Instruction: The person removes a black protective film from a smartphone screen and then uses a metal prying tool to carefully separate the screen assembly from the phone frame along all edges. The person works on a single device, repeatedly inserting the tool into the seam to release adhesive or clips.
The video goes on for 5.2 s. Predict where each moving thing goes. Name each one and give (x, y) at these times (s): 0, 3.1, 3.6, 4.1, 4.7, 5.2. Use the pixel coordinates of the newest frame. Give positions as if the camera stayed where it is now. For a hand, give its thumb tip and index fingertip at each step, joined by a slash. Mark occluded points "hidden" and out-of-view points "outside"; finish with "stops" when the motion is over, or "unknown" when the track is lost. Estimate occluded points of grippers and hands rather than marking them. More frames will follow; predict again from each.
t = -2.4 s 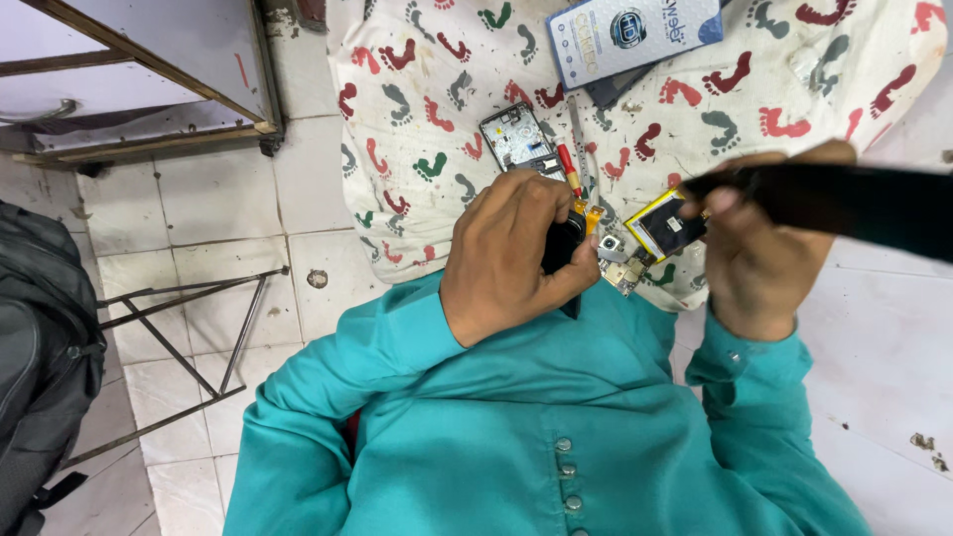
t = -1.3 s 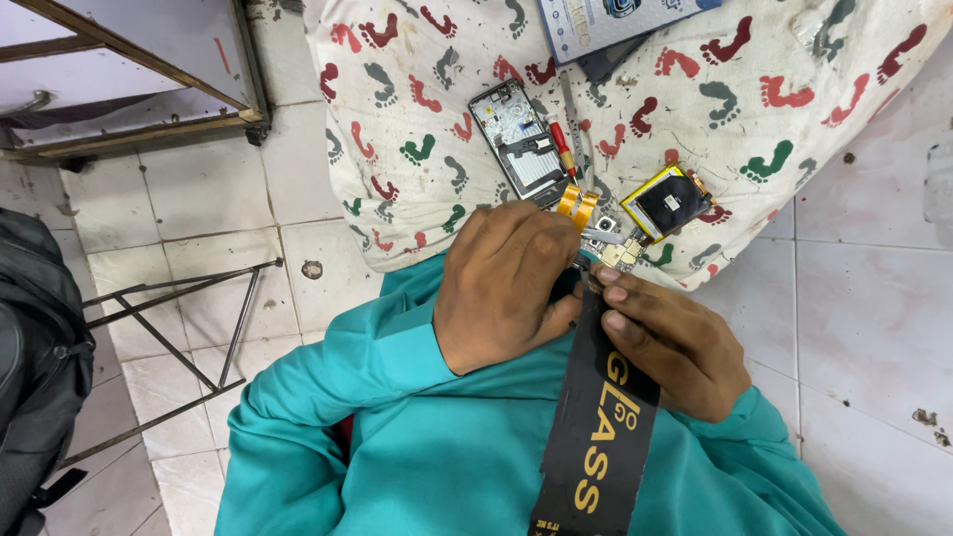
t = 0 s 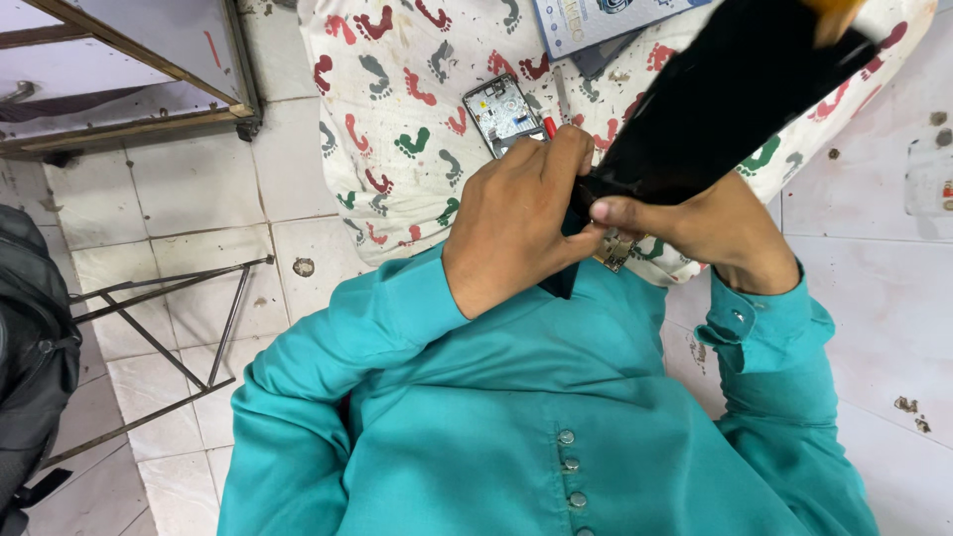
black film sheet with yellow tab: (733, 101) (614, 238) (602, 230) (599, 226) (577, 216) (644, 210)
black phone screen panel: (566, 253) (515, 203) (501, 197) (499, 193) (494, 186) (520, 217)
phone frame with grey inner plate: (566, 253) (518, 203) (504, 197) (502, 192) (498, 186) (523, 216)
left hand: (597, 219)/(578, 151) (527, 143)/(484, 120) (516, 140)/(474, 115) (515, 136)/(474, 112) (494, 123)/(454, 106) (526, 139)/(486, 121)

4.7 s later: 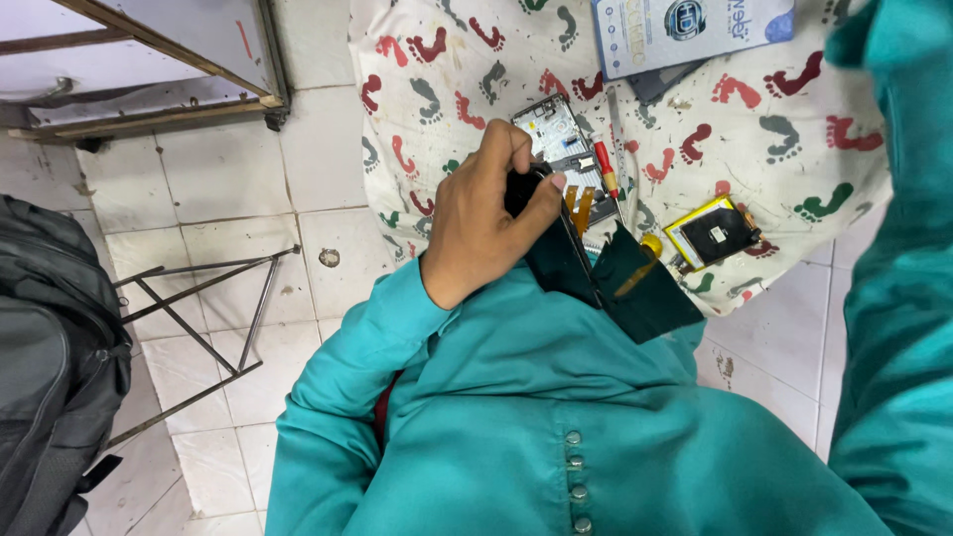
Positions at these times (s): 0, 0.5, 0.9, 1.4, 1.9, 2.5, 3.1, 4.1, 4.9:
black film sheet with yellow tab: (640, 286) (706, 272) (697, 274) (776, 197) (765, 173) (679, 147) (705, 182) (667, 164) (702, 185)
black phone screen panel: (554, 246) (579, 277) (591, 296) (608, 312) (599, 307) (603, 305) (600, 307) (589, 298) (604, 309)
phone frame with grey inner plate: (558, 246) (582, 277) (594, 296) (608, 312) (599, 307) (603, 305) (600, 307) (589, 298) (604, 309)
left hand: (558, 180)/(518, 162) (592, 201)/(550, 180) (616, 228)/(578, 205) (635, 284)/(610, 238) (644, 220)/(630, 224) (649, 218)/(624, 238) (633, 222)/(606, 240) (614, 202)/(577, 229) (638, 226)/(606, 242)
right hand: (727, 129)/(775, 40) (637, 331)/(646, 309) (624, 305)/(631, 302) (648, 270)/(657, 244) (681, 264)/(735, 229) (689, 224)/(712, 228) (935, 180)/(920, 154) (895, 218)/(874, 221) (717, 295)/(716, 250)

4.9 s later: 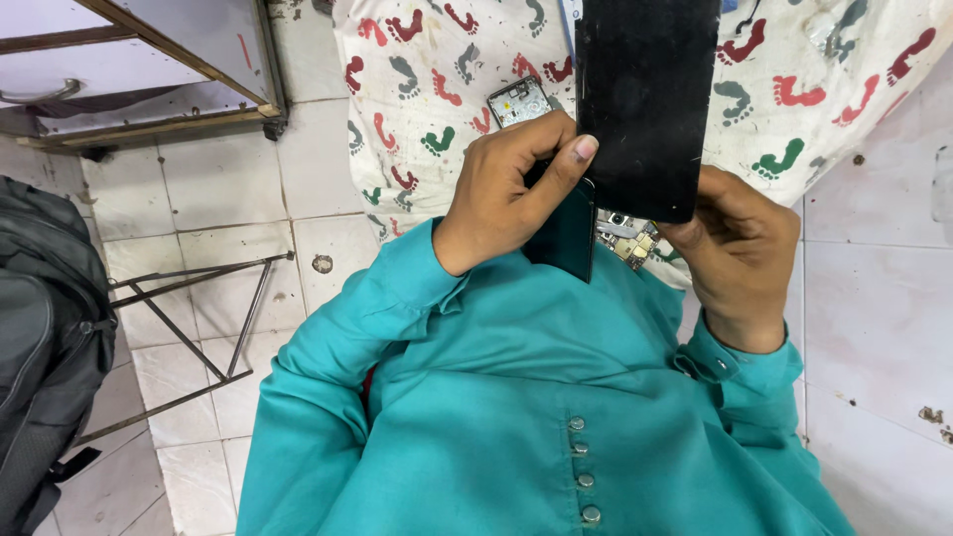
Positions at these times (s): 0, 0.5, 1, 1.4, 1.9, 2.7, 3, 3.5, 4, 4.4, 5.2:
black film sheet with yellow tab: (643, 104) (636, 104) (620, 99) (662, 100) (753, 109) (680, 246) (686, 330) (584, 116) (754, 41) (662, 146) (649, 93)
black phone screen panel: (564, 231) (563, 231) (556, 229) (569, 230) (586, 211) (534, 250) (533, 258) (554, 259) (544, 140) (520, 203) (544, 216)
phone frame with grey inner plate: (564, 231) (563, 231) (556, 229) (569, 230) (586, 211) (534, 247) (533, 255) (554, 259) (544, 140) (520, 203) (544, 216)
left hand: (588, 143)/(564, 169) (587, 142)/(555, 174) (574, 143)/(544, 171) (604, 148)/(574, 175) (543, 92)/(653, 142) (514, 161)/(613, 197) (526, 181)/(605, 223) (527, 158)/(620, 146) (374, 65)/(471, 29) (428, 71)/(487, 101) (546, 106)/(584, 114)
right hand: (665, 210)/(664, 173) (654, 186)/(680, 169) (840, 171)/(846, 185) (867, 198)/(866, 170) (668, 214)/(673, 171) (608, 202)/(646, 207) (605, 227)/(645, 226) (587, 224)/(578, 195) (653, 114)/(650, 97) (591, 214)/(596, 193) (566, 157)/(561, 120)

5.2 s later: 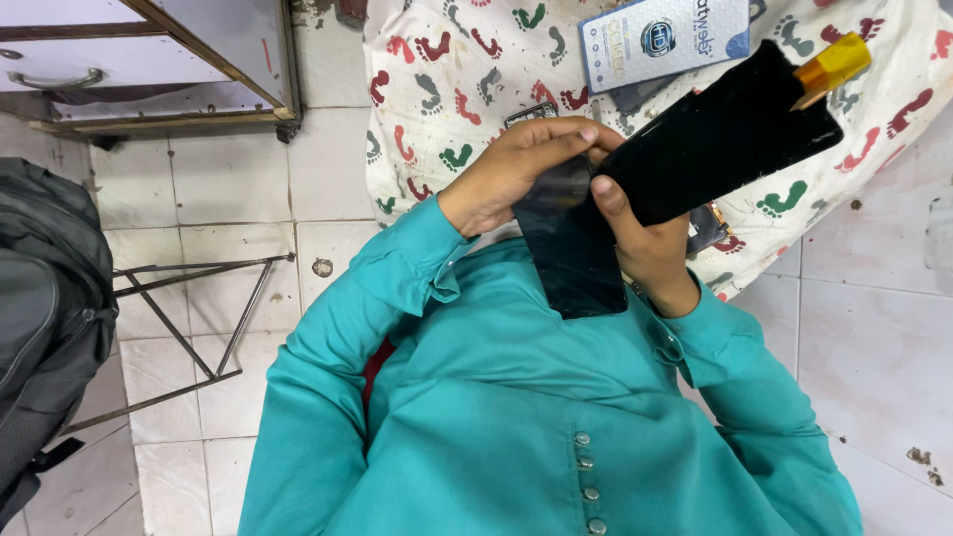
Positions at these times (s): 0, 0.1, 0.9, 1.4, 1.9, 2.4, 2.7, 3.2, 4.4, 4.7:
black film sheet with yellow tab: (718, 137) (717, 129) (706, 226) (740, 196) outside stops
black phone screen panel: (570, 238) (568, 240) (562, 228) (550, 228) (556, 214) (559, 224) (561, 229) (576, 273) hidden hidden
phone frame with grey inner plate: (570, 238) (568, 240) (562, 228) (549, 224) (554, 208) (553, 214) (552, 216) (512, 182) (499, 161) (487, 156)
left hand: (583, 134)/(617, 144) (585, 136)/(617, 136) (478, 106)/(594, 152) (465, 102)/(582, 161) (478, 131)/(578, 153) (475, 136)/(588, 165) (470, 137)/(589, 171) (401, 108)/(535, 117) (417, 69)/(519, 89) (373, 54)/(489, 60)
right hand: (600, 185)/(596, 149) (592, 170)/(591, 143) (621, 287)/(632, 282) (661, 247)/(669, 237) (556, 281)/(634, 158) (546, 267)/(618, 172) (555, 272)/(621, 184) (571, 317)/(611, 228) unknown

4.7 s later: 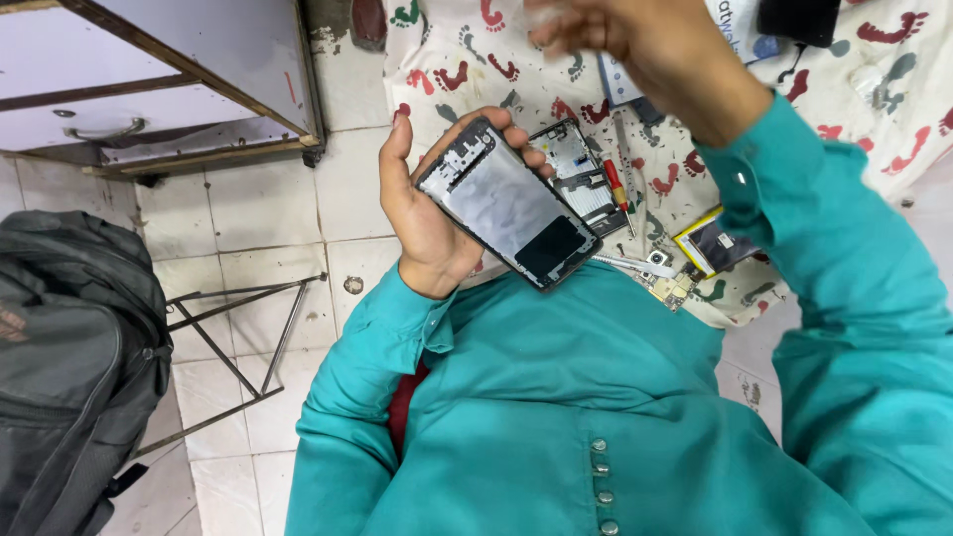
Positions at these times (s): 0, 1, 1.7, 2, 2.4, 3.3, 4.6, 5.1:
phone frame with grey inner plate: (508, 205) (504, 258) (517, 258) (535, 295) (527, 338) (531, 343) (533, 362) (534, 362)
left hand: (394, 119)/(505, 115) (349, 202)/(486, 181) (404, 181)/(534, 174) (445, 180)/(572, 206) (476, 184)/(562, 229) (510, 194)/(577, 240) (531, 246)/(571, 237) (531, 235)/(572, 235)

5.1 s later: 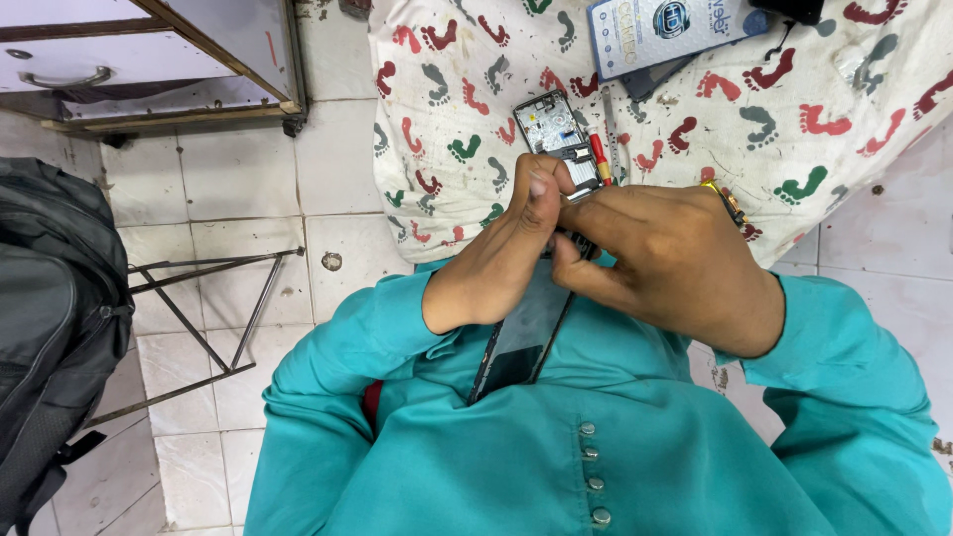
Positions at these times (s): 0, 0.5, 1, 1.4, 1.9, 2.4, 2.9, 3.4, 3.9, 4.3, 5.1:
phone frame with grey inner plate: (526, 316) (525, 308) (527, 303) (532, 309) (526, 309) (531, 313) (534, 305) (497, 292) (501, 292) (507, 284) (514, 290)
metal tweezers: hidden hidden (626, 236) (626, 236) (626, 236) (626, 236) (626, 236) (615, 240) (656, 105) (628, 103) (628, 103)
left hand: (529, 181)/(568, 192) (513, 169)/(559, 185) (495, 154)/(553, 190) (527, 180)/(563, 199) (523, 185)/(556, 201) (543, 188)/(571, 202) (523, 175)/(567, 197) (453, 146)/(523, 178) (465, 145)/(531, 179) (455, 143)/(536, 178) (448, 137)/(582, 180)
right hand: (565, 242)/(578, 230) (564, 229)/(573, 227) (584, 239)/(592, 214) (574, 241)/(574, 216) (568, 242)/(573, 222) (574, 249)/(581, 223) (604, 229)/(594, 203) (642, 253)/(648, 242) (672, 144)/(675, 129) (624, 156)/(640, 157) (613, 156)/(624, 148)

